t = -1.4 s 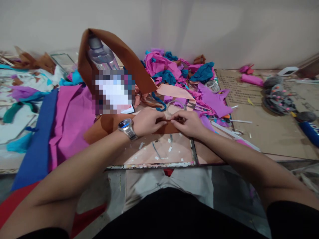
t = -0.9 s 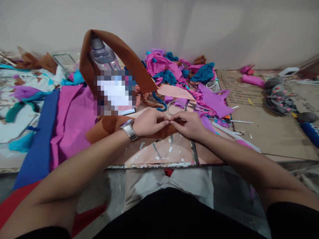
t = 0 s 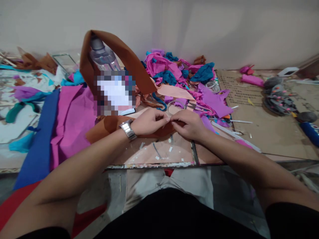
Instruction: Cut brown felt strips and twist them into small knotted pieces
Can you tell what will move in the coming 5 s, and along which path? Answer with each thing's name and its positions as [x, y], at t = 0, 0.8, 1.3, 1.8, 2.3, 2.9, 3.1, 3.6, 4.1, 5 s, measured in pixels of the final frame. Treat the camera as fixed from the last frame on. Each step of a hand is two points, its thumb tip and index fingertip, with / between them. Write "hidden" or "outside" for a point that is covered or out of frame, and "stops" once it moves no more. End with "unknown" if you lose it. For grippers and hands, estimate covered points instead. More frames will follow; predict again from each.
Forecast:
brown felt strip: [163, 132] [163, 131] [164, 129] [164, 128] [165, 125] [165, 125] [165, 130] [164, 132] stops
left hand: [169, 121]/[166, 126] [169, 120]/[167, 124] [168, 121]/[169, 121] [168, 120]/[166, 122] [163, 115]/[158, 118] [159, 116]/[162, 111] [167, 123]/[166, 122] [167, 123]/[163, 128] [164, 122]/[166, 125] [169, 120]/[166, 125]

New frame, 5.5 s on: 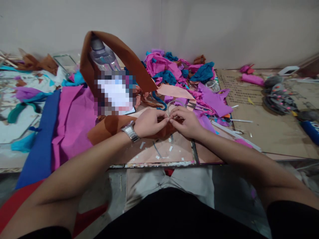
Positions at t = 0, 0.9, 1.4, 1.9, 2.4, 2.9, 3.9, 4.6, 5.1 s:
brown felt strip: [163, 132] [164, 132] [165, 128] [166, 126] [164, 131] [162, 132] [164, 129] [162, 122] [165, 131]
left hand: [169, 119]/[168, 124] [169, 120]/[168, 122] [165, 116]/[164, 119] [163, 117]/[163, 117] [165, 123]/[164, 127] [165, 124]/[163, 128] [165, 121]/[165, 122] [157, 108]/[154, 112] [168, 124]/[166, 126]
right hand: [171, 120]/[171, 122] [172, 119]/[172, 121] [175, 117]/[175, 119] [176, 118]/[177, 119] [170, 122]/[169, 123] [170, 123]/[168, 122] [172, 120]/[170, 120] [179, 117]/[179, 119] [172, 123]/[170, 124]

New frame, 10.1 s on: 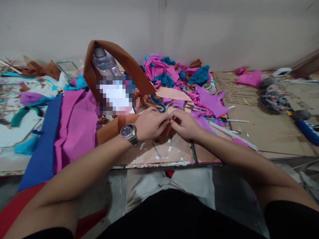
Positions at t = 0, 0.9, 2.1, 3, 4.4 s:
brown felt strip: [163, 133] [164, 131] [165, 121] [165, 119] [163, 132]
left hand: [168, 121]/[167, 122] [165, 120]/[165, 121] [158, 113]/[161, 112] [156, 109]/[157, 110] [166, 123]/[164, 126]
right hand: [172, 122]/[171, 123] [171, 119]/[169, 120] [176, 114]/[176, 116] [178, 114]/[178, 115] [169, 123]/[169, 123]

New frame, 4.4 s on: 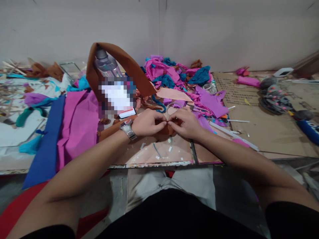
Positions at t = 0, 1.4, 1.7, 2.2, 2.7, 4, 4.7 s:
brown felt strip: [163, 132] [164, 120] [164, 116] [163, 132] [163, 132] [160, 132] [160, 133]
left hand: [166, 123]/[165, 127] [157, 112]/[157, 115] [152, 110]/[152, 112] [165, 121]/[167, 116] [167, 120]/[167, 123] [165, 122]/[165, 125] [170, 121]/[166, 125]
right hand: [169, 123]/[170, 123] [176, 114]/[174, 114] [181, 109]/[179, 108] [172, 118]/[170, 117] [172, 119]/[169, 118] [171, 122]/[168, 122] [170, 121]/[169, 122]

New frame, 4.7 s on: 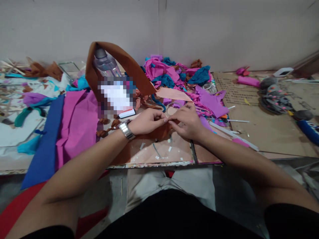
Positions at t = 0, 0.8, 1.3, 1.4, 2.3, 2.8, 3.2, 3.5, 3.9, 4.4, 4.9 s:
left hand: [170, 121]/[166, 125] [169, 121]/[164, 125] [168, 121]/[167, 123] [168, 121]/[167, 123] [169, 122]/[168, 123] [168, 121]/[168, 122] [167, 121]/[167, 122] [164, 117]/[164, 120] [163, 121]/[163, 123] [166, 127]/[162, 131] [165, 126]/[163, 130]
right hand: [170, 121]/[168, 122] [169, 122]/[168, 122] [170, 122]/[170, 122] [170, 122]/[170, 122] [171, 122]/[172, 123] [172, 121]/[172, 122] [174, 119]/[174, 121] [175, 118]/[176, 119] [173, 118]/[173, 119] [169, 124]/[168, 125] [169, 124]/[167, 124]

